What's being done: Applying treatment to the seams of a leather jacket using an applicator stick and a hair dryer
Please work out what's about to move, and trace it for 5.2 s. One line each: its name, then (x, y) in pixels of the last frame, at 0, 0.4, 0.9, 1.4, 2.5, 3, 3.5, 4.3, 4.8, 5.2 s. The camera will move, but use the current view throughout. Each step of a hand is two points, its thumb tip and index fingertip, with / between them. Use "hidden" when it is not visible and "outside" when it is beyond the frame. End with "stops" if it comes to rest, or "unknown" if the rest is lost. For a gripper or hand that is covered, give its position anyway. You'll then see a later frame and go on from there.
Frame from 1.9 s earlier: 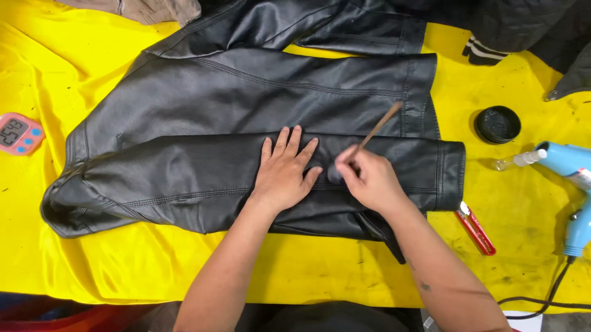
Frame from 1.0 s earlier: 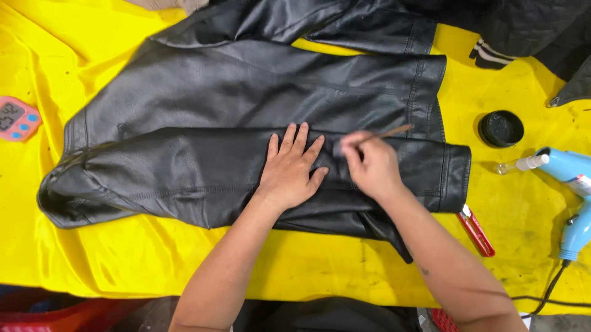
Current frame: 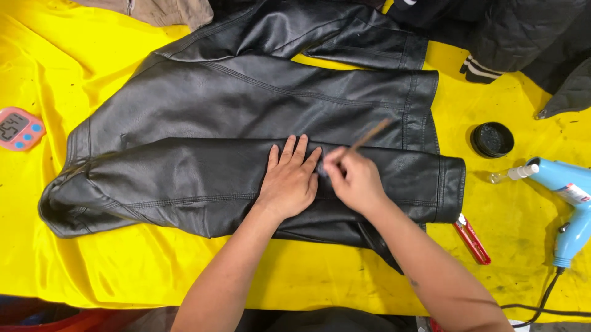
wooden applicator stick with sponge tip: (355, 146) (368, 132) (347, 135) (362, 134) (349, 164) (351, 177) (351, 181) (362, 148) (381, 145) (369, 152)
left hand: (315, 176)/(318, 150) (310, 174)/(315, 149) (287, 160)/(282, 138) (297, 177)/(303, 155) (304, 181)/(307, 157) stops
right hand: (324, 166)/(325, 160) (331, 155)/(331, 152) (317, 156)/(318, 152) (325, 159)/(324, 156) (322, 187)/(330, 187) (320, 193)/(324, 189) (323, 193)/(325, 188) (337, 185)/(341, 180) (355, 176)/(358, 173) (343, 170)/(346, 165)

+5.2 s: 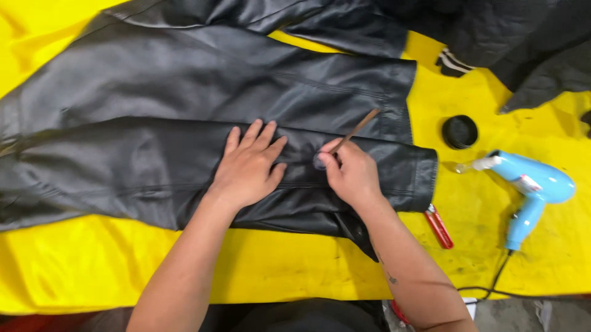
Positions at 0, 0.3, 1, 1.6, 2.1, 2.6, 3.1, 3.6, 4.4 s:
wooden applicator stick with sponge tip: (347, 137) (525, 94) (498, 101) (478, 96) (489, 93) (304, 113) (334, 133) (322, 142) (385, 120)
right hand: (320, 155)/(323, 150) (469, 103)/(471, 100) (478, 119)/(471, 114) (465, 119)/(467, 119) (464, 120)/(471, 120) (290, 145)/(295, 133) (301, 146)/(305, 139) (301, 149)/(302, 148) (346, 130)/(352, 127)

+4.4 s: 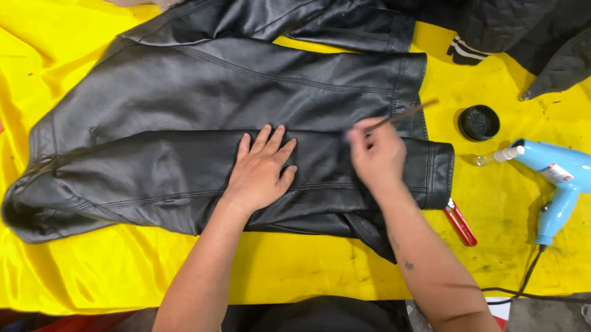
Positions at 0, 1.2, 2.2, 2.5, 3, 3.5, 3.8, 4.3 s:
wooden applicator stick with sponge tip: (392, 119) (290, 149) (306, 135) (321, 107) (332, 114) (336, 131) (295, 146) (324, 140)
left hand: (294, 169)/(293, 142) (240, 146)/(230, 133) (258, 153)/(260, 140) (259, 154)/(260, 138) (265, 160)/(260, 139) stops
right hand: (353, 132)/(358, 128) (266, 187)/(265, 183) (277, 167)/(279, 161) (280, 145)/(279, 141) (290, 144)/(288, 140) (296, 142)/(296, 136) (276, 195)/(272, 188) (291, 174)/(287, 172)

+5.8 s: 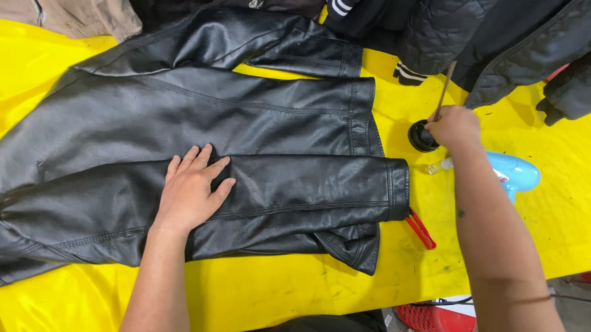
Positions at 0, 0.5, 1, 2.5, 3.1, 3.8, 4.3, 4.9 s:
wooden applicator stick with sponge tip: (440, 100) (445, 97) (447, 97) (358, 160) (391, 181) (372, 206) (371, 212) (378, 206)
left hand: (229, 181)/(228, 160) (230, 180)/(229, 160) (230, 181)/(228, 160) (242, 193)/(234, 161) (280, 206)/(272, 176) (280, 208)/(274, 187) stops
right hand: (431, 123)/(432, 123) (432, 124)/(436, 123) (429, 124)/(434, 125) (313, 152)/(316, 154) (348, 180)/(353, 186) (332, 196)/(339, 189) (337, 196)/(341, 191) (345, 195)/(348, 191)

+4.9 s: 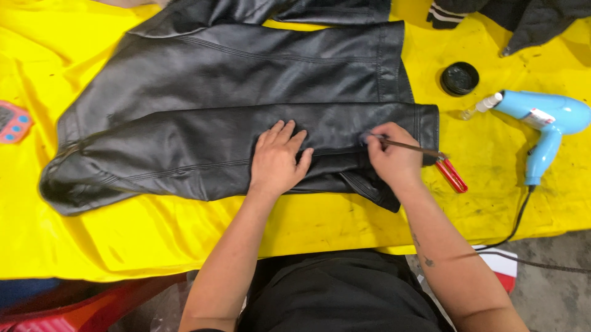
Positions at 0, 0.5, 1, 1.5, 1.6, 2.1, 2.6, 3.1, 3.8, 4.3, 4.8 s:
wooden applicator stick with sponge tip: (404, 146) (418, 132) (386, 122) (373, 113) (401, 100) (349, 109) (374, 104) (390, 107) (439, 92) (435, 103) (440, 102)
left hand: (310, 151)/(305, 132) (308, 151)/(304, 134) (309, 152)/(305, 136) (310, 154)/(305, 136) (311, 153)/(306, 136) (309, 153)/(305, 135) (342, 149)/(335, 124) (343, 153)/(334, 127) (392, 139)/(394, 112) (392, 137)/(391, 110) (393, 144)/(394, 110)
right hand: (371, 138)/(374, 134) (391, 133)/(394, 127) (350, 137)/(354, 130) (341, 137)/(345, 128) (369, 124)/(372, 117) (328, 129)/(327, 123) (341, 128)/(344, 122) (361, 123)/(362, 115) (404, 136)/(402, 128) (410, 140)/(407, 135) (407, 140)/(408, 140)

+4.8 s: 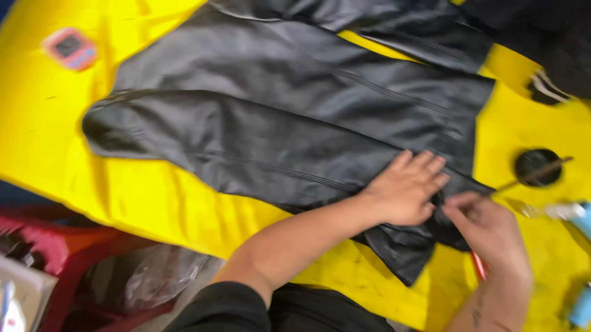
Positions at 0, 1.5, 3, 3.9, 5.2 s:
wooden applicator stick with sponge tip: (505, 186) (483, 186) (481, 188) (485, 178) (478, 147)
left hand: (431, 209)/(447, 174) (392, 185)/(401, 152) (393, 186)/(403, 155) (363, 187)/(367, 154) (365, 188)/(368, 155)
right hand: (449, 211)/(449, 211) (427, 193)/(436, 203) (426, 183)/(430, 190) (436, 184)/(441, 179) outside

